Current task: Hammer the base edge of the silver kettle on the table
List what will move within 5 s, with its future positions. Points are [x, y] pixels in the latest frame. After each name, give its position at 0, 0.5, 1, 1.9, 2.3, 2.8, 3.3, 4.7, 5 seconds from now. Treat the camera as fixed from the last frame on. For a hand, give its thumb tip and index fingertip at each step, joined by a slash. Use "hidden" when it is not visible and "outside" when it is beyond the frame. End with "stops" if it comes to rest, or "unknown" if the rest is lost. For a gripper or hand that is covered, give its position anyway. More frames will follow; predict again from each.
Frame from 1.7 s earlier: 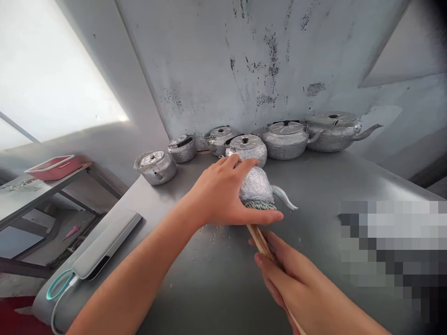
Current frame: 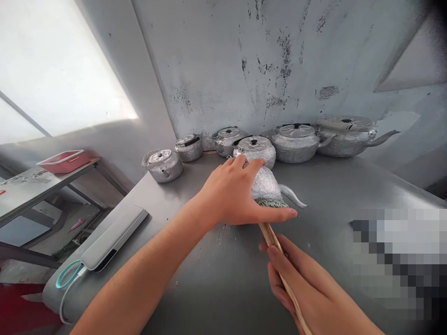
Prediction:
wooden-handled hammer: [281, 266] [277, 265] [281, 268] [278, 266] [276, 266] [278, 265] [282, 266] [292, 266] [293, 267]
left hand: [297, 216]/[266, 166] [296, 217]/[265, 165] [299, 222]/[269, 166] [298, 219]/[269, 165] [298, 219]/[269, 164] [296, 220]/[268, 165] [296, 221]/[270, 165] [293, 166]/[276, 167] [311, 185]/[275, 164]
right hand: [267, 241]/[268, 270] [264, 242]/[266, 275] [265, 240]/[263, 266] [263, 239]/[256, 258] [262, 241]/[259, 267] [260, 242]/[255, 257] [268, 236]/[267, 268] [265, 208]/[256, 236] [267, 208]/[258, 243]

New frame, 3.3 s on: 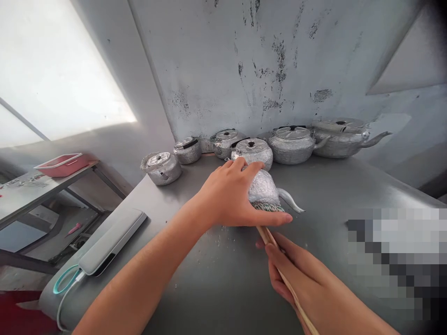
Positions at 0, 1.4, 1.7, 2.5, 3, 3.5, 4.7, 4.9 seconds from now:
wooden-handled hammer: [280, 267] [289, 267] [290, 268] [277, 265] [282, 266] stops
left hand: [292, 222]/[266, 167] [289, 168]/[273, 169] [306, 187]/[272, 166] [291, 190]/[275, 169] [316, 208]/[275, 167] [310, 216]/[275, 168] [296, 234]/[272, 173] [299, 235]/[270, 172]
right hand: [265, 238]/[265, 270] [262, 210]/[254, 238] [264, 210]/[256, 244] [265, 239]/[266, 266] [266, 238]/[266, 264] [266, 237]/[264, 262] [269, 231]/[269, 265] [267, 233]/[269, 266]

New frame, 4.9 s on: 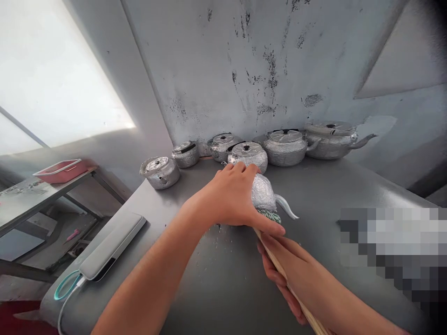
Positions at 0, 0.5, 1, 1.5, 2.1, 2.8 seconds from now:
right hand: [262, 232]/[264, 264] [260, 234]/[259, 264] [261, 232]/[259, 260] [258, 233]/[255, 258] [259, 239]/[255, 266] [260, 235]/[257, 264]

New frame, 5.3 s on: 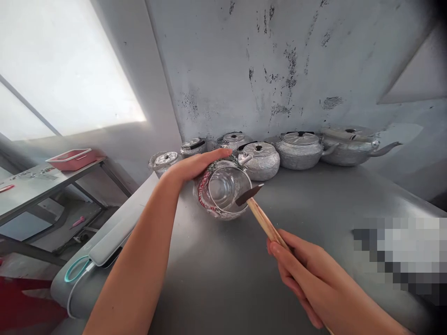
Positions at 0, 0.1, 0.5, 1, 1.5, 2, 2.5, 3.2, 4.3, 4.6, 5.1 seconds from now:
silver kettle with red and green wrapped handle: hidden [224, 187] [247, 193] [259, 201] [260, 201] [257, 201] [257, 201] stops
wooden-handled hammer: [280, 248] [276, 250] [274, 258] [282, 266] [284, 266] [280, 265] [281, 266] [279, 269] [273, 274] [274, 274] [279, 274]
right hand: [266, 242]/[284, 273] [264, 246]/[281, 277] [268, 245]/[266, 271] [273, 242]/[266, 264] [271, 237]/[266, 265] [272, 238]/[274, 267] [273, 240]/[279, 275] [272, 242]/[274, 276] [263, 255]/[259, 283] [266, 253]/[263, 287] [268, 248]/[266, 283]

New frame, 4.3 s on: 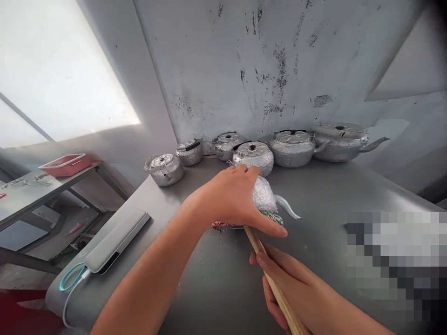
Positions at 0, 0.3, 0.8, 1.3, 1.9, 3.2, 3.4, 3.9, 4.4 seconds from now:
wooden-handled hammer: [267, 271] [268, 271] [273, 271] [269, 271] [272, 270] [270, 272] [269, 272] [268, 271] [279, 274]
left hand: [288, 235]/[263, 180] [294, 237]/[263, 182] [297, 238]/[263, 185] [295, 238]/[265, 184] [292, 235]/[263, 184] [292, 235]/[263, 183] [292, 237]/[263, 184] [293, 236]/[263, 185] [288, 239]/[265, 184]
right hand: [258, 252]/[254, 281] [261, 251]/[258, 285] [262, 246]/[261, 280] [259, 246]/[260, 282] [261, 247]/[259, 283] [261, 246]/[262, 284] [261, 248]/[260, 281] [260, 249]/[258, 282] [261, 240]/[268, 276]

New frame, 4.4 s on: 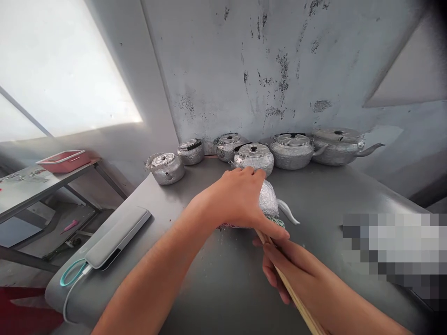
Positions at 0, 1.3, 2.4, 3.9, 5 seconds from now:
silver kettle with red and green wrapped handle: [253, 205] [247, 202] [247, 201] [246, 202] [238, 198]
wooden-handled hammer: [279, 271] [275, 270] [274, 266] [272, 267] [266, 258]
left hand: [290, 237]/[267, 185] [282, 234]/[257, 189] [279, 231]/[260, 182] [281, 231]/[260, 185] [264, 226]/[255, 173]
right hand: [263, 239]/[269, 273] [260, 229]/[254, 252] [257, 230]/[254, 256] [258, 233]/[256, 259] [253, 244]/[250, 249]

